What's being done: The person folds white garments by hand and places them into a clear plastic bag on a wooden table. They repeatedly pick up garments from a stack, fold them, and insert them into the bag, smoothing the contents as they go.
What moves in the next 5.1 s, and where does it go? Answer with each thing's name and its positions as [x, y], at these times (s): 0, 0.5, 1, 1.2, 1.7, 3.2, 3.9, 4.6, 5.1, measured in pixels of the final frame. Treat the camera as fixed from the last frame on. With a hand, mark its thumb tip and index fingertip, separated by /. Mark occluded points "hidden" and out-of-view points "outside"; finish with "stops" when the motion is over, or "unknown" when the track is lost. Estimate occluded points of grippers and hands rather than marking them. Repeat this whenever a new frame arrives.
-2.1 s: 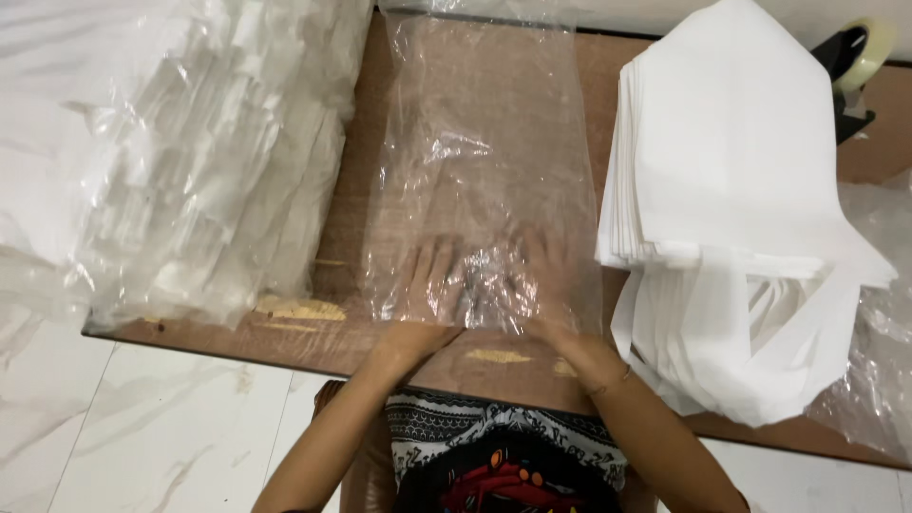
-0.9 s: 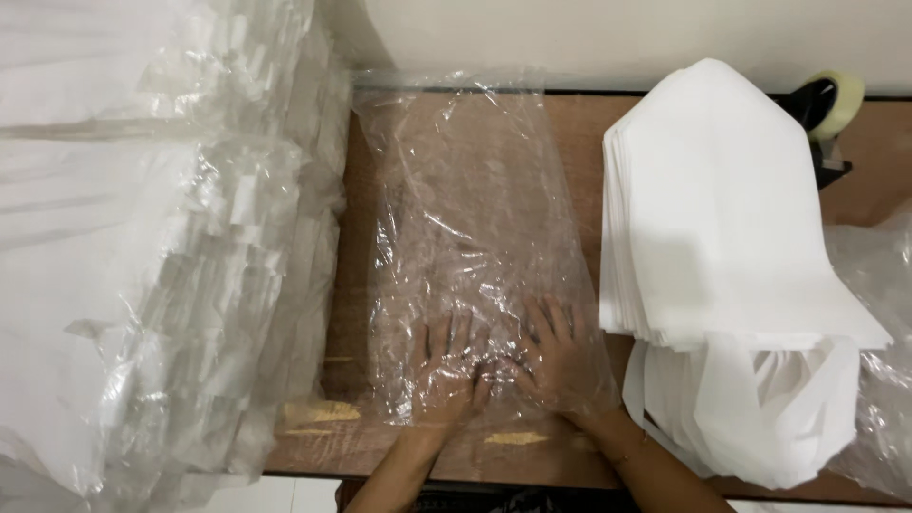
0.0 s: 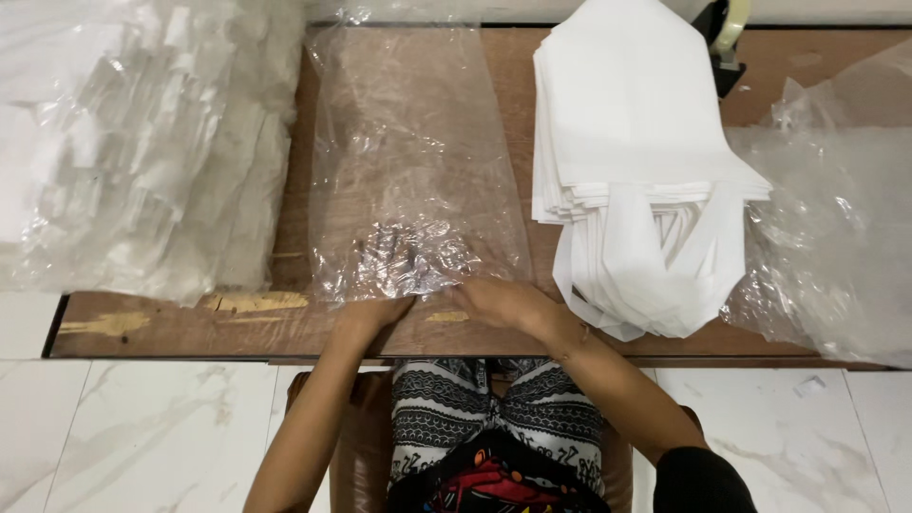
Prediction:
clear plastic bag: [413, 164] [418, 154] [418, 154] [418, 154] [418, 154] [418, 154] [418, 154] [405, 133] [425, 142]
bunch of white fabric bags: [634, 93] [634, 93] [629, 96] [632, 99] [641, 92] [744, 26] [697, 169] [644, 322] [536, 386]
left hand: [424, 298]/[426, 268] [575, 173]/[555, 138] [576, 167]/[566, 152] [592, 162]/[576, 142] [574, 174]/[596, 131] [661, 43]/[677, 30] [501, 314]/[539, 271] [402, 217]/[456, 182] [457, 230]/[504, 216]
right hand: [442, 292]/[428, 264] [707, 142]/[746, 135] [708, 174]/[741, 161] [720, 174]/[744, 159] [741, 208]/[724, 159] [757, 132]/[828, 103] [696, 238]/[711, 221] [714, 500]/[702, 466] [597, 477]/[595, 465]

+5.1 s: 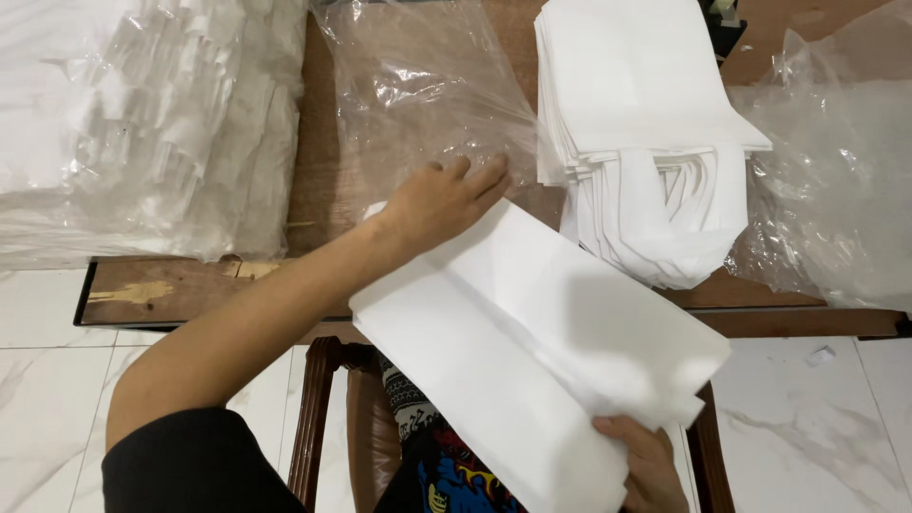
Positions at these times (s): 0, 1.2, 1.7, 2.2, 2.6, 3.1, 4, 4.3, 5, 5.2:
clear plastic bag: [428, 107] [418, 123] [425, 118] [428, 137] [435, 147] [436, 163] [440, 165] [429, 153] [441, 148] [436, 140]
bunch of white fabric bags: [542, 342] [422, 107] [422, 115] [425, 124] [441, 155] [441, 164] [441, 165] [433, 154] [446, 151] [446, 151]
left hand: [461, 192]/[506, 177] [449, 271]/[455, 244] [417, 288]/[427, 258] [370, 144]/[334, 114] [368, 128]/[332, 104] [356, 35]/[341, 32] [349, 54]/[335, 23] [372, 85]/[354, 64] [379, 127]/[334, 98] [397, 140]/[357, 103]
right hand: [604, 430]/[602, 420] [441, 160]/[437, 165] [475, 267]/[474, 291] [496, 124]/[502, 108] [513, 112]/[522, 93] [443, 81]/[457, 65] [461, 36]/[485, 27] [446, 59]/[467, 52] [454, 123]/[464, 99] [459, 159]/[467, 129]

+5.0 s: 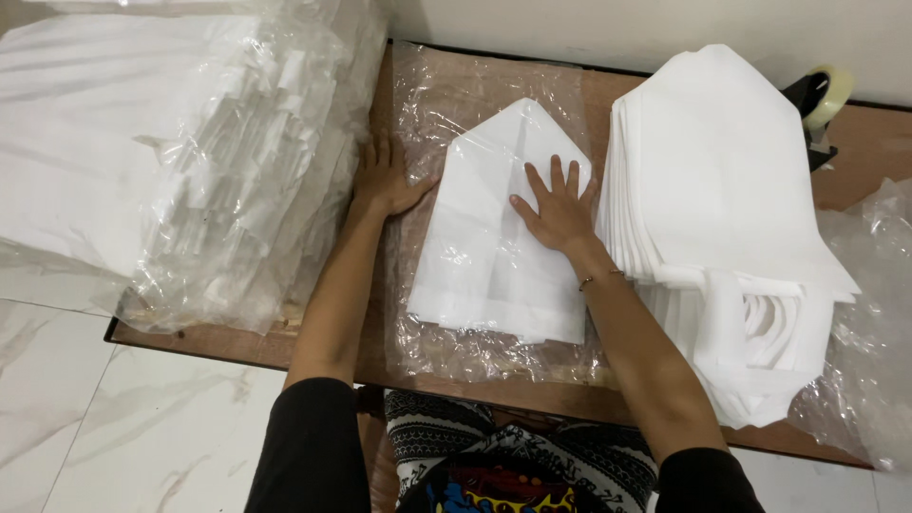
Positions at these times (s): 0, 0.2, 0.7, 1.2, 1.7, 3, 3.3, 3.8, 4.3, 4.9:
bunch of white fabric bags: [502, 228] [502, 228] [502, 228] [502, 228] [508, 226] [505, 201] stops
bunch of white fabric bags: [720, 171] [720, 171] [720, 171] [720, 171] [720, 171] [720, 171] [720, 171] [729, 184] [773, 168] [783, 248]
left hand: [436, 181]/[396, 140] [455, 205]/[421, 158] [492, 378]/[503, 349] [469, 362]/[471, 349] [482, 328]/[490, 319] [542, 396]/[557, 346] [664, 264]/[657, 221] [675, 243]/[660, 207] [706, 236]/[737, 201] [762, 317]/[768, 309]
right hand: [516, 196]/[529, 169] [518, 242]/[529, 207] [519, 422]/[517, 412] [520, 411]/[529, 379] [505, 346]/[497, 269] [528, 457]/[496, 406] [808, 246]/[839, 231] [816, 257]/[844, 245] outside [854, 284]/[778, 252]

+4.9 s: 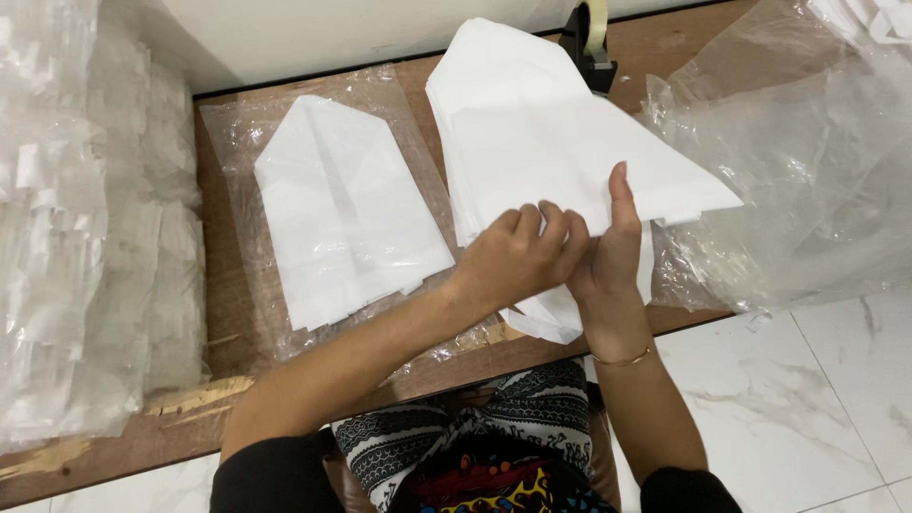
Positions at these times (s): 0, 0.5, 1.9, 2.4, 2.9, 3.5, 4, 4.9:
clear plastic bag: [349, 217] [349, 217] [338, 236] [342, 223] [345, 226] [343, 236] [335, 232] [330, 223]
bunch of white fabric bags: [570, 164] [602, 198] [565, 322] hidden hidden [401, 312] [346, 214] [342, 210]
left hand: [566, 228]/[566, 220] [443, 367]/[460, 313] [344, 381]/[350, 354] [335, 318]/[346, 305] [334, 333]/[367, 311] [352, 353]/[381, 321] [380, 372]/[387, 342] [394, 368]/[402, 344]
right hand: [627, 173]/[579, 168] [621, 276]/[619, 257] [650, 474]/[657, 433] unknown

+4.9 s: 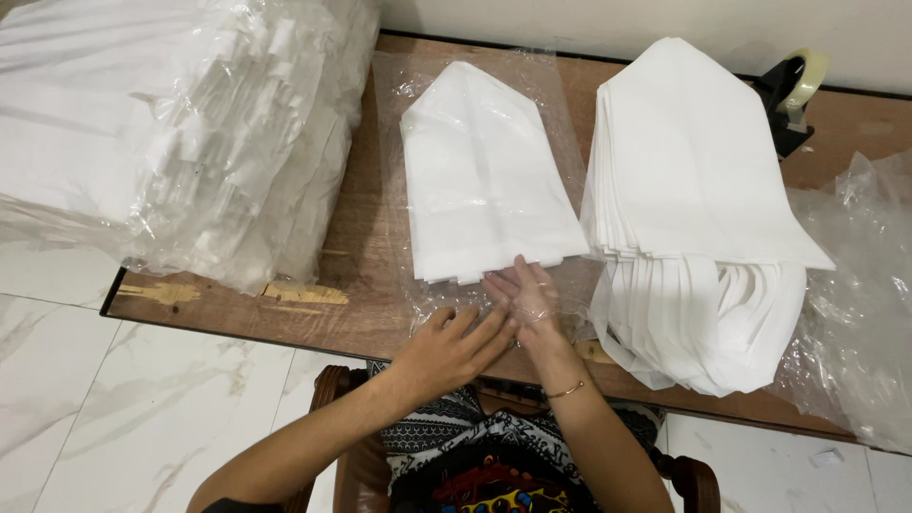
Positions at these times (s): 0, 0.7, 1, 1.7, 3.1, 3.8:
bunch of white fabric bags: [691, 154] [691, 154] [691, 154] [691, 154] [714, 140] [744, 177]
left hand: [496, 341]/[512, 322] [484, 337]/[502, 323] [422, 339]/[470, 312] [573, 334]/[587, 266] [696, 194]/[692, 150] [748, 189]/[747, 196]
right hand: [521, 258]/[527, 265] [512, 270]/[517, 267] [494, 314]/[495, 286] [783, 224]/[817, 211] [829, 210]/[865, 192] [840, 250]/[819, 247]

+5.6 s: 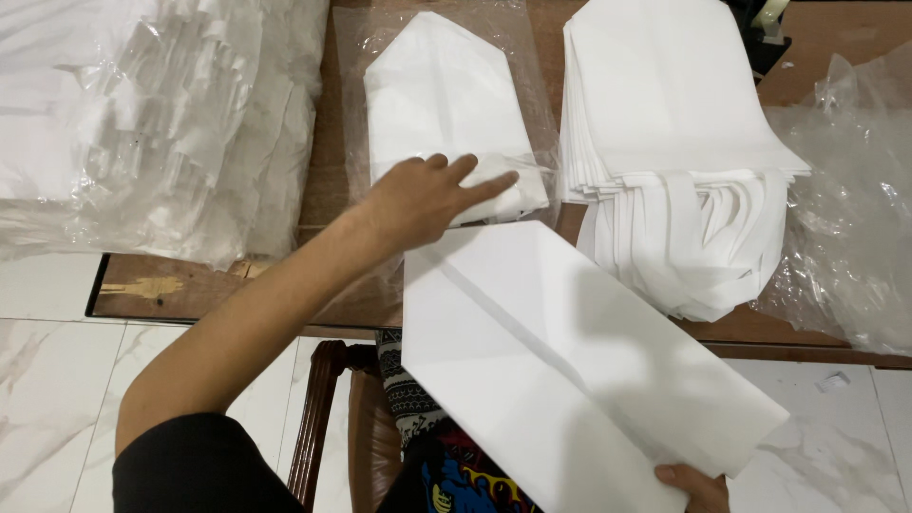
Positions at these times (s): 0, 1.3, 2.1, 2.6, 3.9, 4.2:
bunch of white fabric bags: hidden [470, 173] [451, 132] [450, 131] stops
left hand: [432, 201]/[513, 175] [482, 256]/[490, 234] [496, 265]/[494, 260] [488, 263]/[488, 259] [467, 283]/[476, 275] [448, 295]/[466, 263]

